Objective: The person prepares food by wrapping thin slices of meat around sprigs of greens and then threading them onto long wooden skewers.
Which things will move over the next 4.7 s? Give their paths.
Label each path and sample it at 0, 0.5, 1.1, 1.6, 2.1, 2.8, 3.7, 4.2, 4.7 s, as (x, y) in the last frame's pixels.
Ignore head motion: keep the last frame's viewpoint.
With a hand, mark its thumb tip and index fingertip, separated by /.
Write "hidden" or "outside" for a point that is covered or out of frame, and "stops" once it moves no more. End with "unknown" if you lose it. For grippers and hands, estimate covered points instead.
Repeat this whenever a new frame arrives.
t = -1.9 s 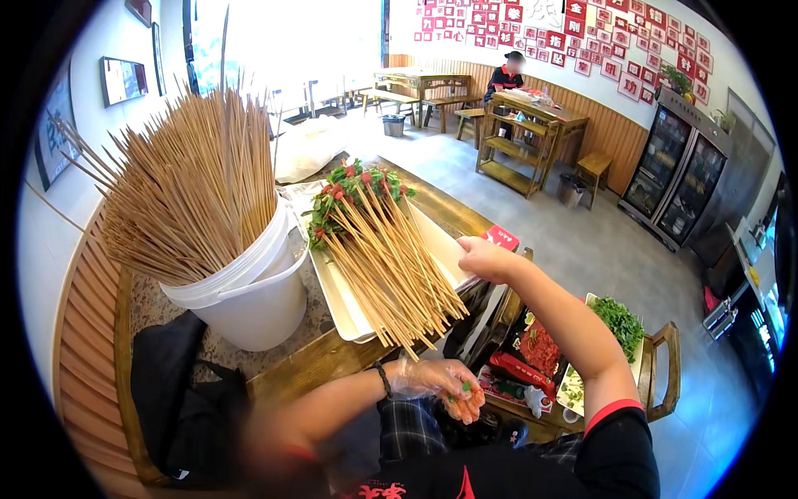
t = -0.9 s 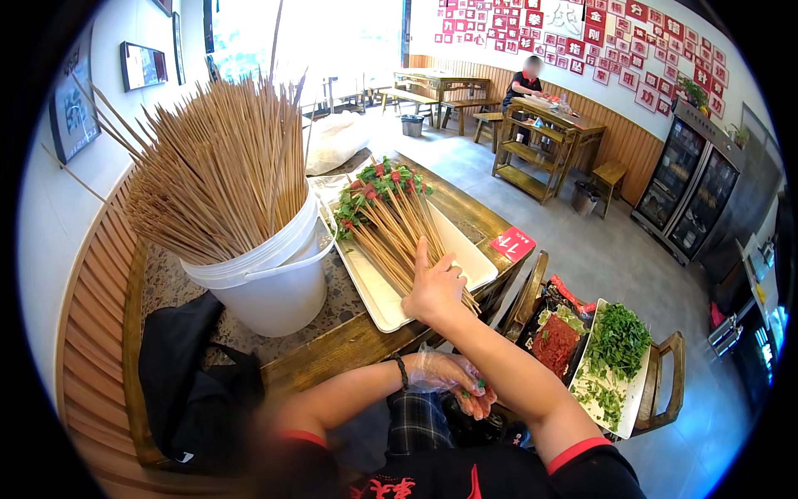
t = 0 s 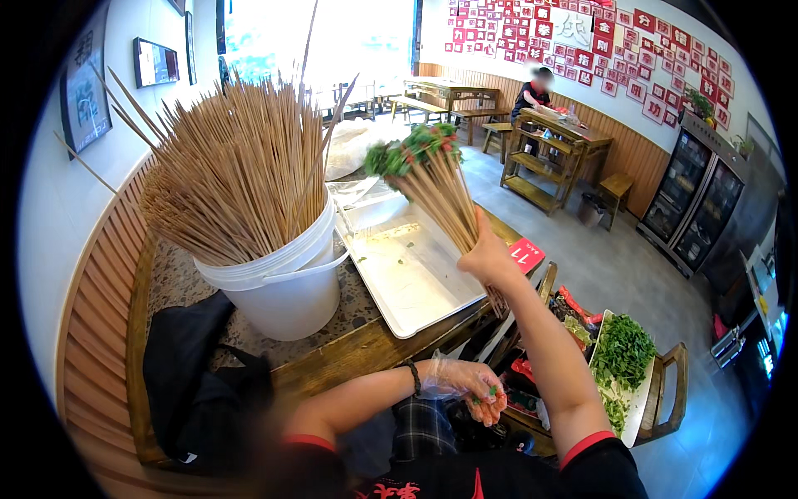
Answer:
bundle of meat and greens skewers: (439, 200) (416, 240) (421, 246) (416, 252) (418, 252) (417, 255) stops
right hand: (465, 259)/(473, 211) (453, 274)/(419, 268) (448, 272)/(423, 270) (428, 270)/(446, 235) (431, 258)/(441, 233) (434, 241)/(444, 220) (453, 240)/(447, 243) (451, 252)/(444, 256) (446, 236)/(451, 246)

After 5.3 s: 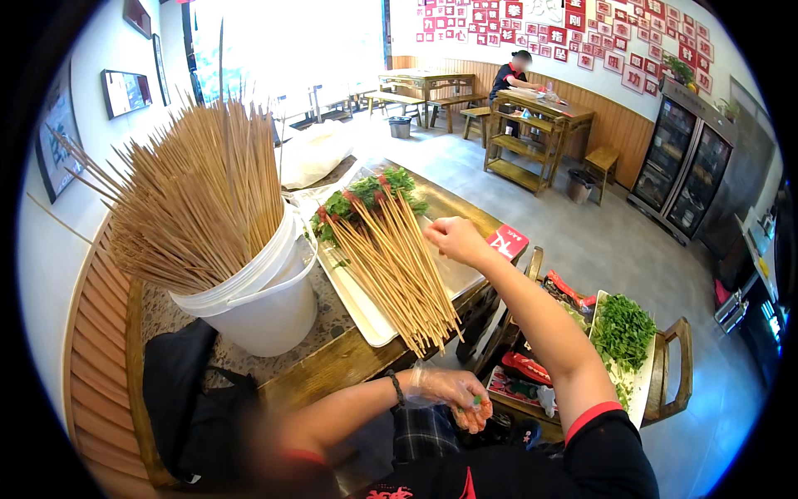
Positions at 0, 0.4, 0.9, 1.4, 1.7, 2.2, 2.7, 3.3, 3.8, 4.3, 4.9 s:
black cloth bag: (196, 402) (196, 402) (196, 402) (196, 402) (196, 402) (196, 402) (196, 402) (196, 402) (196, 402) (196, 406) (133, 416)
left hand: (479, 411)/(486, 417) (468, 407)/(475, 415) (483, 413)/(490, 419) (489, 408)/(496, 414) (481, 411)/(490, 416) (484, 409)/(493, 414) (484, 397)/(488, 406) (396, 421)/(416, 421) outside outside outside
right hand: (430, 231)/(435, 235) (442, 258)/(453, 249) (466, 256)/(478, 248) (478, 246)/(482, 241) (468, 263)/(462, 252) (476, 265)/(473, 251) (500, 233)/(494, 228) (583, 291)/(551, 300) (380, 394)/(386, 398) (230, 417)/(184, 367) (134, 374)/(126, 361)

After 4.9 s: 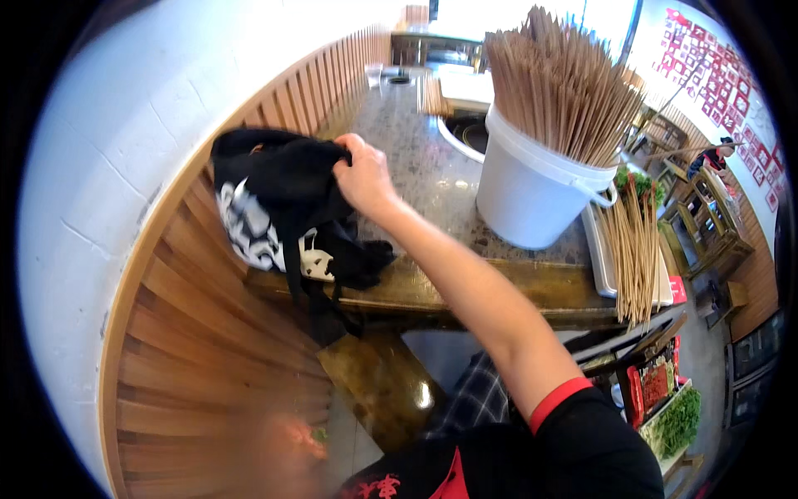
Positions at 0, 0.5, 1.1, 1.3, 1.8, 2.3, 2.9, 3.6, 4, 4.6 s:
white rectangular tray: (630, 249) (630, 249) (630, 249) (630, 249) (630, 249) (630, 249) (636, 259) (655, 271) (662, 277) (659, 425)
black cloth bag: (293, 206) (293, 246) (363, 361) (359, 351) (363, 362) hidden hidden hidden hidden (373, 372)
left hand: (268, 436)/(288, 432) (272, 457)/(291, 450) (261, 476)/(277, 478) (266, 476)/(283, 477) (274, 454)/(265, 461) (336, 420)/(345, 414) (363, 409)/(374, 407) (396, 420)/(411, 408) (397, 432)/(407, 426) outside/(372, 494)
right hand: (338, 168)/(334, 151) (321, 278)/(327, 259) (389, 357)/(398, 348) (388, 373)/(394, 359) (384, 397)/(390, 377) (680, 288)/(680, 286) (654, 282)/(655, 282) (669, 299)/(666, 287) (677, 311)/(673, 289) (687, 422)/(686, 388)

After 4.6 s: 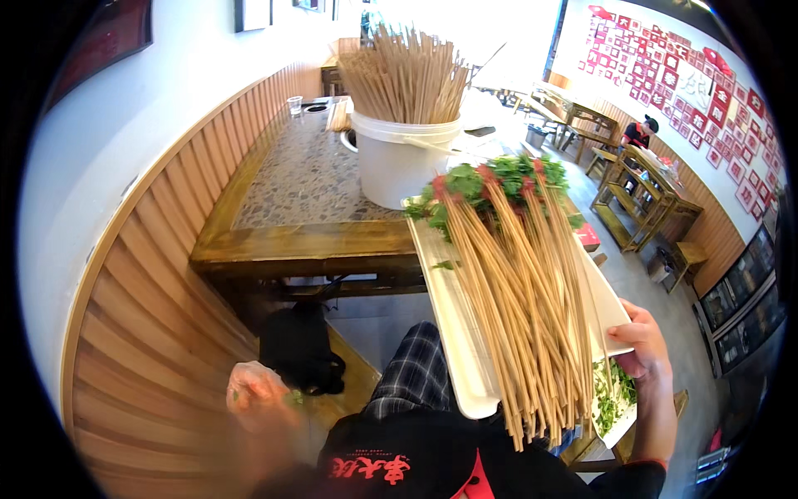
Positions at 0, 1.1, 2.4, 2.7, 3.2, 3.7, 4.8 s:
white rectangular tray: (521, 299) (300, 216) (291, 210) stops
left hand: (238, 401)/(263, 401) (198, 413)/(210, 402) (207, 378)/(226, 376) (232, 365)/(249, 365) (400, 307)/(422, 322) (605, 287)/(606, 295) (573, 307)/(579, 302)
right hand: (612, 329)/(596, 298) (362, 212)/(362, 206) (356, 216)/(359, 215) (408, 200)/(421, 199) (485, 257)/(493, 244) (606, 411)/(609, 405) (580, 321)/(580, 321)

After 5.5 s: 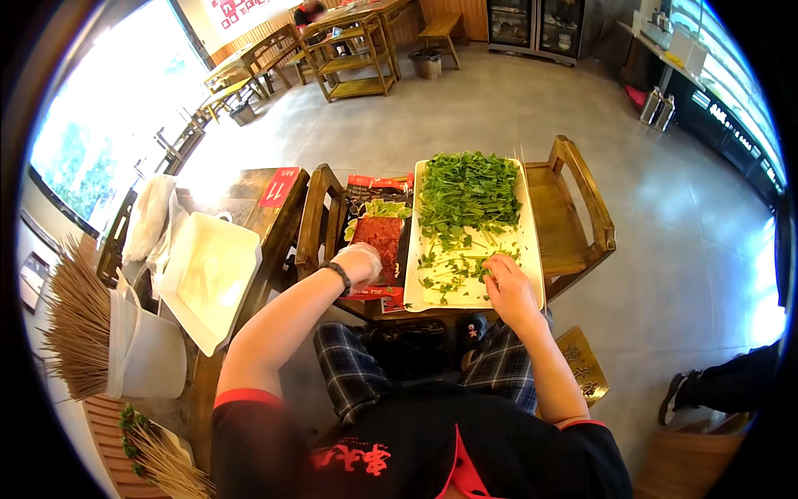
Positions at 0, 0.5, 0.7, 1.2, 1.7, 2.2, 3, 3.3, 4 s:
left hand: (354, 287)/(355, 281) (388, 277)/(370, 272) (389, 239)/(378, 241) (383, 290)/(377, 280) (380, 229)/(379, 231) (386, 259)/(387, 256) (366, 225)/(369, 223) (370, 225)/(367, 224) (422, 249)/(431, 242)
right hand: (487, 278)/(487, 267) (471, 287)/(471, 279) (471, 285)/(471, 279) (470, 283)/(470, 280) (472, 283)/(472, 281) (473, 284)/(473, 282) (473, 283)/(472, 281) (474, 283)/(473, 280) (439, 244)/(441, 233)

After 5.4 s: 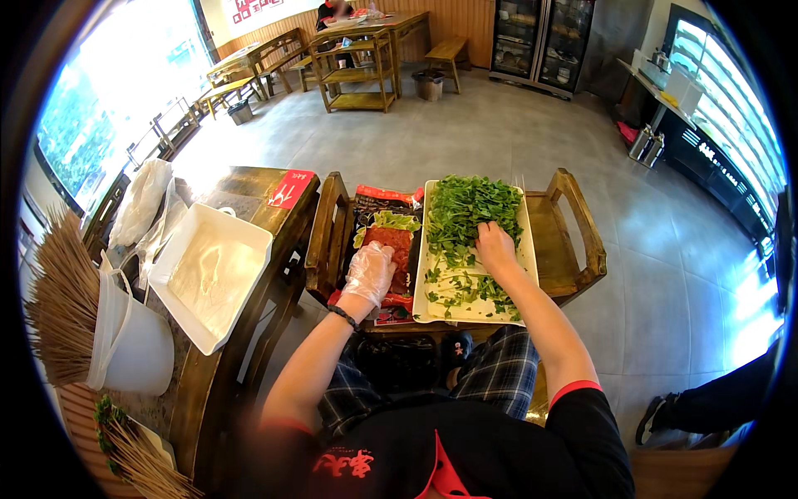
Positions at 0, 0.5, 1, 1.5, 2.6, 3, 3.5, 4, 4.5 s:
thin slice of red meat: (372, 259) (373, 252) (361, 231) (426, 257) (425, 268) (421, 267) (419, 267) (440, 265) (434, 262)
small bunch of cilantro sprigs: hidden (481, 227) (478, 237) (461, 252) (419, 258) (422, 260) (422, 259) (442, 259) (447, 259)
left hand: (391, 264)/(387, 258) (376, 259)/(375, 256) (370, 234)/(373, 231) (426, 251)/(429, 246) (421, 256)/(426, 251) (418, 262)/(423, 254) (420, 264)/(424, 255) (445, 264)/(448, 254) (434, 257)/(436, 252)
right hand: (479, 242)/(482, 233) (482, 237)/(481, 234) (479, 239)/(479, 230) (478, 245)/(475, 238) (470, 289)/(472, 282) (450, 265)/(455, 256) (460, 237)/(464, 233) (458, 257)/(455, 251) (459, 265)/(452, 250)

